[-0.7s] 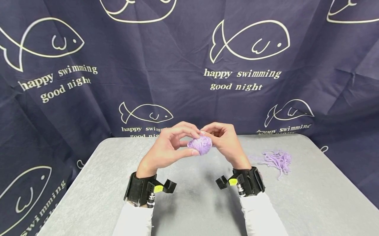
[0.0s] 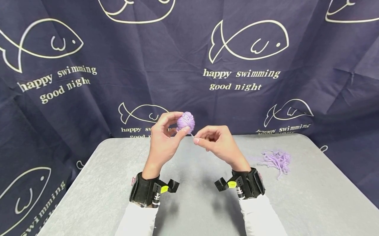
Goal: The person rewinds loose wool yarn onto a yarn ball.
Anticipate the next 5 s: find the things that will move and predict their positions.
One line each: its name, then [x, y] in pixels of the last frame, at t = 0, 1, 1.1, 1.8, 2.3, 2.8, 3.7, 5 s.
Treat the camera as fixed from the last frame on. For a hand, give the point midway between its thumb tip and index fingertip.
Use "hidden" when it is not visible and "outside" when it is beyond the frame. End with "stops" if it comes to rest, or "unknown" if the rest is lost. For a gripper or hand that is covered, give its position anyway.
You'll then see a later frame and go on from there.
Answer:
purple yarn ball: [186, 122] [199, 150] [199, 149] [189, 126] [185, 121] [193, 137] [195, 133] [199, 157]
left hand: [184, 122] [198, 151] [197, 150] [187, 128] [182, 120] [193, 137] [191, 135] [197, 157]
right hand: [193, 141] [206, 128] [205, 128] [195, 138] [192, 139] [201, 130] [199, 134] [206, 127]

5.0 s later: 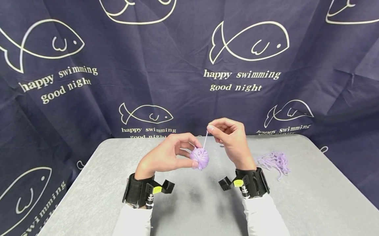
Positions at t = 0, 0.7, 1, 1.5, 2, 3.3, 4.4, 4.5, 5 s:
purple yarn ball: [200, 158] [188, 121] [184, 122] [199, 148] [193, 144] [189, 138] [182, 119] [181, 117] [184, 129]
left hand: [197, 157] [186, 122] [184, 122] [199, 149] [192, 144] [188, 139] [176, 122] [175, 120] [182, 129]
right hand: [207, 128] [195, 136] [196, 136] [216, 124] [207, 130] [214, 125] [199, 135] [196, 139] [198, 134]

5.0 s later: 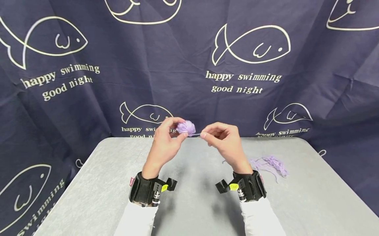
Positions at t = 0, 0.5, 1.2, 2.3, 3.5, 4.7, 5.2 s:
purple yarn ball: [186, 128] [202, 153] [186, 119] [202, 145] [194, 153] [184, 125] [199, 156]
left hand: [184, 129] [198, 154] [180, 121] [199, 144] [194, 154] [183, 126] [198, 157]
right hand: [200, 134] [220, 122] [194, 139] [209, 127] [210, 127] [199, 136] [211, 127]

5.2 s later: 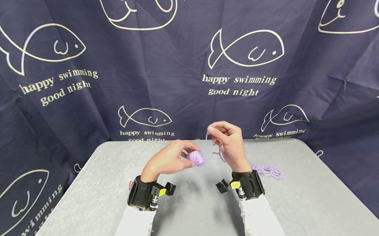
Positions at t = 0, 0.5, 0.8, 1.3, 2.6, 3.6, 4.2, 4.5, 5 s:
purple yarn ball: [197, 158] [200, 145] [188, 125] [183, 131] [186, 125] [201, 155] [187, 126] [182, 123] [196, 142]
left hand: [195, 159] [196, 148] [185, 129] [182, 132] [183, 128] [198, 155] [186, 127] [182, 124] [195, 143]
right hand: [207, 129] [203, 132] [193, 143] [197, 140] [190, 145] [206, 133] [193, 144] [189, 147] [207, 135]

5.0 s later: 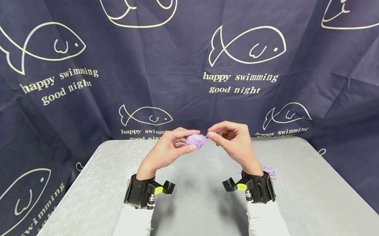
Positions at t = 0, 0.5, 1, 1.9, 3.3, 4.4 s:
purple yarn ball: [196, 141] [203, 151] [199, 135] [185, 124] [201, 150] [176, 120]
loose purple yarn: [269, 172] [268, 172] [267, 173] [265, 175] [266, 175] [261, 176]
left hand: [196, 142] [201, 153] [196, 137] [184, 124] [197, 150] [172, 122]
right hand: [207, 134] [209, 130] [201, 136] [198, 140] [205, 129] [191, 148]

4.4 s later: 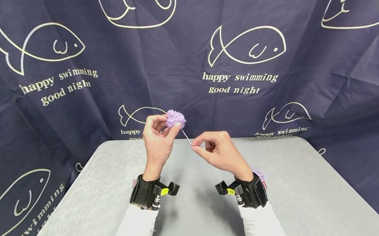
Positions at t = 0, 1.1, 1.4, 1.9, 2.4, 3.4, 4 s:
purple yarn ball: [175, 120] [193, 147] [198, 151] [189, 125] [178, 120] [197, 144] [179, 120]
loose purple yarn: [261, 176] hidden hidden hidden hidden [221, 181] [215, 180]
left hand: [171, 122] [191, 146] [194, 150] [183, 128] [174, 122] [192, 144] [175, 120]
right hand: [190, 149] [210, 126] [208, 127] [194, 140] [192, 146] [201, 135] [187, 142]

